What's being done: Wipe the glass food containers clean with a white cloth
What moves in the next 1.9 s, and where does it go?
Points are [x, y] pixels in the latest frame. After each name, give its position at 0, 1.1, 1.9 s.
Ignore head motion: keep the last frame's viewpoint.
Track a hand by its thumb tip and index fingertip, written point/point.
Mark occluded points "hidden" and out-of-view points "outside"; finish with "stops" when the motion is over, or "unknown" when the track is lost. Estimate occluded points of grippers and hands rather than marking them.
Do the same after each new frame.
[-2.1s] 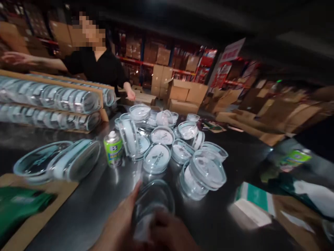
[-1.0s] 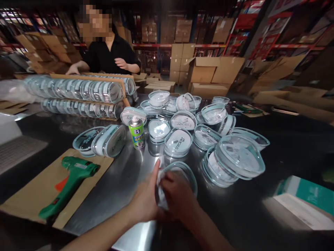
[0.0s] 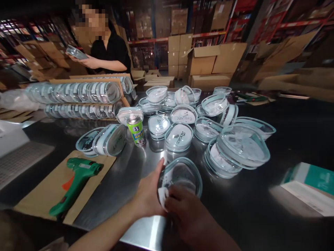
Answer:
white cloth: [163, 197] hidden [160, 180]

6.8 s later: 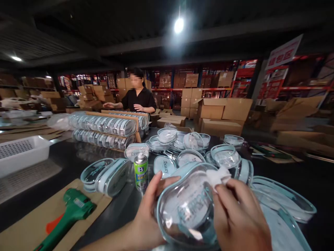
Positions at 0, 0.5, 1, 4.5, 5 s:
clear container with light blue rim: [189, 206] [188, 201] [189, 197] [165, 162] [162, 165]
white cloth: [218, 178] [191, 182] [161, 207] hidden hidden
left hand: [186, 236]/[158, 174] [185, 228]/[160, 170] [173, 203]/[155, 162] [165, 188]/[144, 158] [156, 210]/[141, 162]
right hand: [216, 192]/[210, 188] [195, 197]/[186, 191] [171, 207]/[163, 215] unknown

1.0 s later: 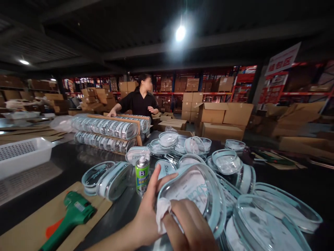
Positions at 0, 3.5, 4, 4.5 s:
clear container with light blue rim: [191, 202] [167, 167] [164, 169] [163, 170]
white cloth: [163, 212] hidden hidden [198, 201]
left hand: [174, 209]/[156, 166] [167, 193]/[146, 162] [158, 214]/[143, 166] [160, 197]/[143, 173]

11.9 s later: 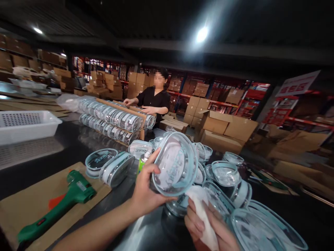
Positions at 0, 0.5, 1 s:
white cloth: [202, 213] [204, 208] [207, 207]
left hand: [176, 197]/[158, 173] [174, 200]/[154, 169] [173, 204]/[152, 172]
right hand: [203, 201]/[194, 210] [204, 202]/[196, 205] [204, 201]/[201, 207]

